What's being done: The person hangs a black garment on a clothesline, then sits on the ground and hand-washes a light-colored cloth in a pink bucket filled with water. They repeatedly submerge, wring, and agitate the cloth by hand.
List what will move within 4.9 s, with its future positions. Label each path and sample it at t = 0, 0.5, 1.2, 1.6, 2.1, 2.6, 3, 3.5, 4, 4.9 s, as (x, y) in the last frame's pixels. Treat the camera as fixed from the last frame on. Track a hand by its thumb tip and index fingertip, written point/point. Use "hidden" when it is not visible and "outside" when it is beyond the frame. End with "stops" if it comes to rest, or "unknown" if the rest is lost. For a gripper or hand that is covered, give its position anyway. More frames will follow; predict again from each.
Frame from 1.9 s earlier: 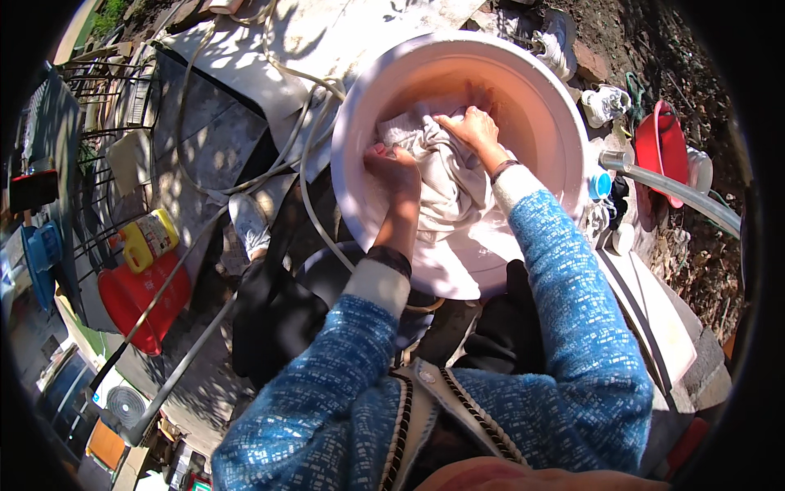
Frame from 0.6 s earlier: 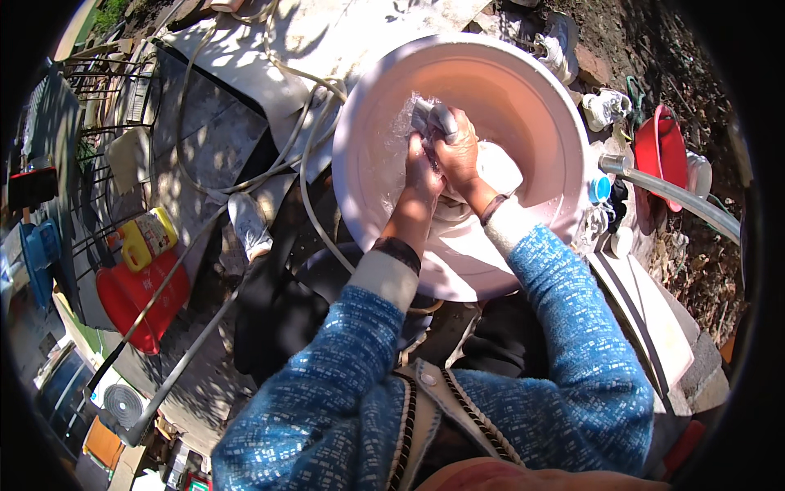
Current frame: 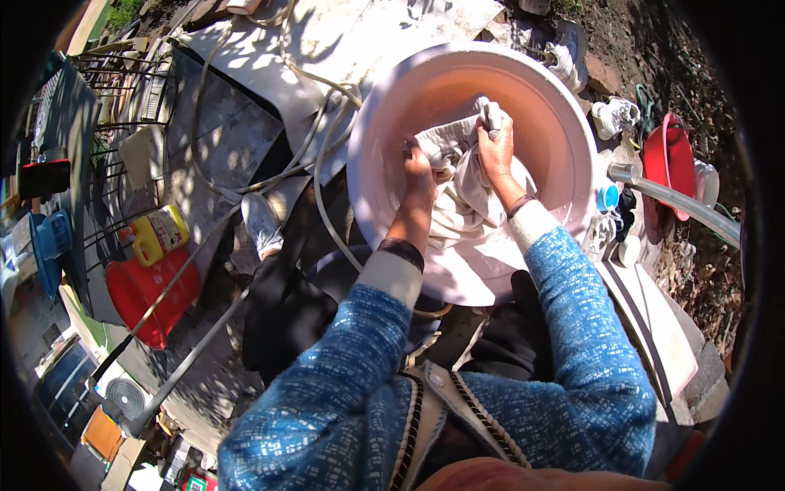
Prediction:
light beige cloth: (464, 182) (458, 183) (468, 181) (472, 180) (460, 189) (478, 178) (458, 173) (466, 176) (470, 178) (536, 229)
left hand: (413, 138)/(432, 139) (424, 156)/(419, 154) (423, 139)/(443, 135) (428, 134)/(447, 131) (410, 137)/(432, 131) (434, 138)/(450, 135) (412, 131)/(415, 129) (417, 130)/(441, 129) (457, 107)/(455, 100) unknown
right hand: (477, 123)/(494, 111) (474, 123)/(476, 133) (440, 164)/(445, 147) (451, 152)/(459, 140) (457, 146)/(461, 131) (443, 149)/(460, 143) (475, 129)/(493, 119) (428, 162)/(445, 139) (506, 155)/(512, 132) (463, 206)/(461, 186)

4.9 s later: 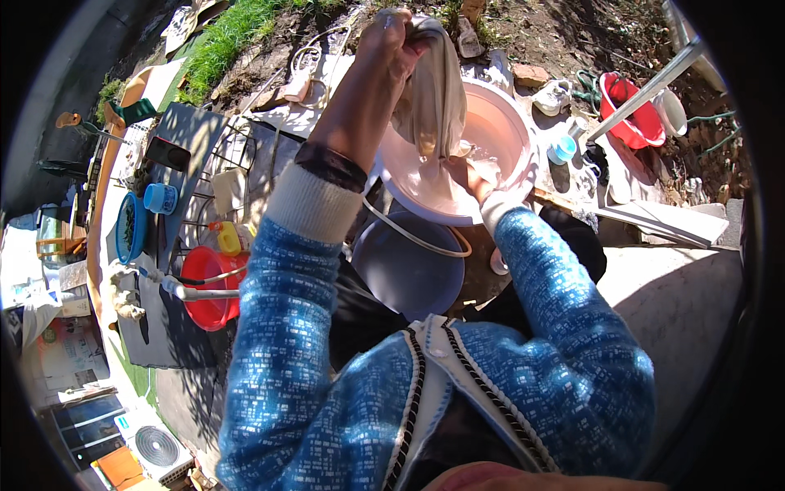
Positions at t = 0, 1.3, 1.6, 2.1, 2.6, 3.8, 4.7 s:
light beige cloth: (432, 98) (459, 158) (446, 157) (436, 165) (433, 164) (437, 147) (432, 154)
left hand: (402, 15)/(407, 16) (460, 116)/(461, 116) (410, 139)/(414, 136) (435, 149)/(430, 149) (425, 156)/(427, 148) (411, 128)/(418, 139) (418, 140)/(424, 127)
right hand: (443, 159)/(442, 155) (471, 167)/(469, 156) (482, 128)/(479, 123) (447, 128)/(445, 128) (454, 139)/(444, 156) (460, 115)/(458, 111) (440, 107)/(434, 111)

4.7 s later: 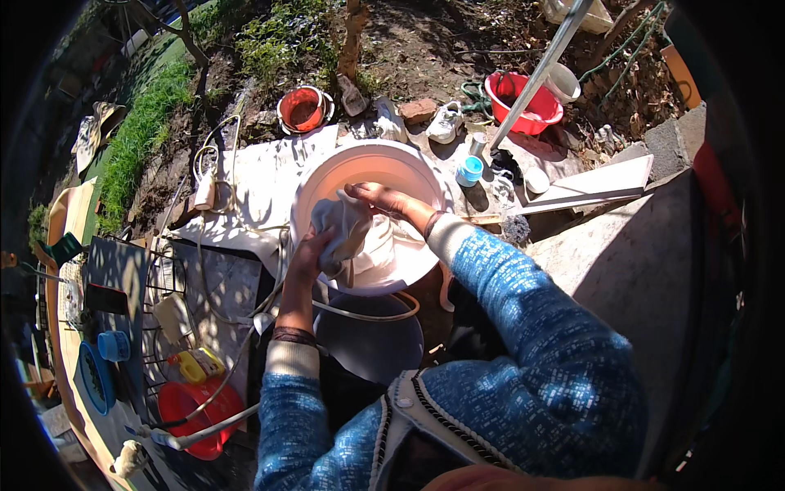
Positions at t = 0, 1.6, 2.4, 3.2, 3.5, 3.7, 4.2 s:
light beige cloth: (350, 236) (350, 200) (361, 203) (360, 199) (359, 209) (368, 217) (365, 225)
left hand: (332, 228)/(333, 211) (349, 225)/(351, 227) (371, 183)/(338, 154) (365, 248)/(355, 236) (369, 251)/(354, 247) (367, 233)/(356, 227) (360, 209)/(361, 212)
right hand: (343, 189)/(337, 191) (347, 1)/(345, 1) (368, 113)/(365, 116) (370, 61)/(374, 72) (346, 126)/(347, 128) (365, 162)/(372, 149) (388, 211)/(389, 209)

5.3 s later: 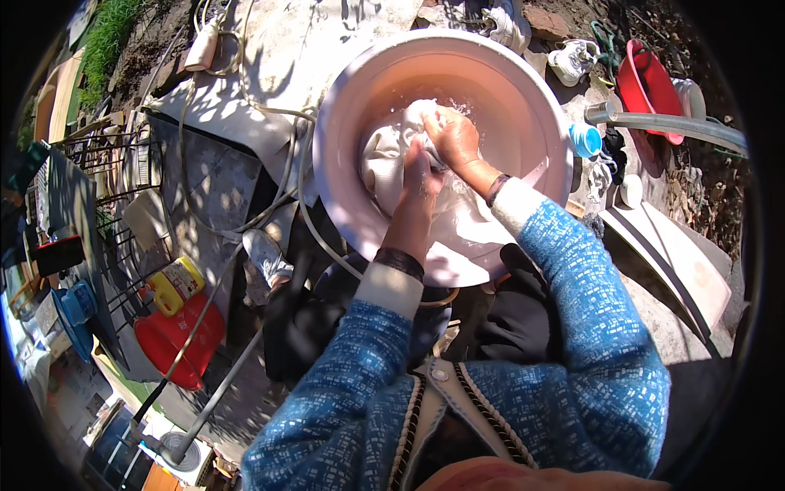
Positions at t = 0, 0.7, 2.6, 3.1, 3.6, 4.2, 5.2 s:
light beige cloth: (415, 153) (429, 155) (428, 176) stops
left hand: (412, 132)/(431, 126) (411, 137)/(406, 132) (465, 156)/(462, 138) (473, 161)/(461, 132) (470, 265)/(470, 233) (188, 358)/(172, 337) (75, 213)/(74, 265)
right hand: (419, 122)/(427, 129) (462, 129)/(468, 132) (495, 147)/(500, 154) (537, 164)/(524, 150) (576, 211)/(576, 198) (507, 331)/(507, 330) (473, 257)/(471, 239)

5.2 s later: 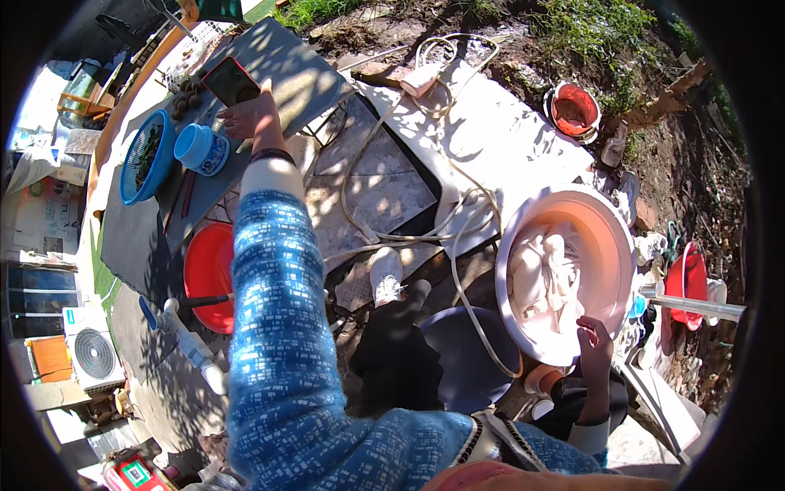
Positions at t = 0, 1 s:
smartphone in a red case: (233, 83) (582, 269)
left hand: (267, 85)/(216, 119) (581, 287)/(574, 268)
right hand: (581, 331)/(581, 321) (618, 280)/(574, 248)

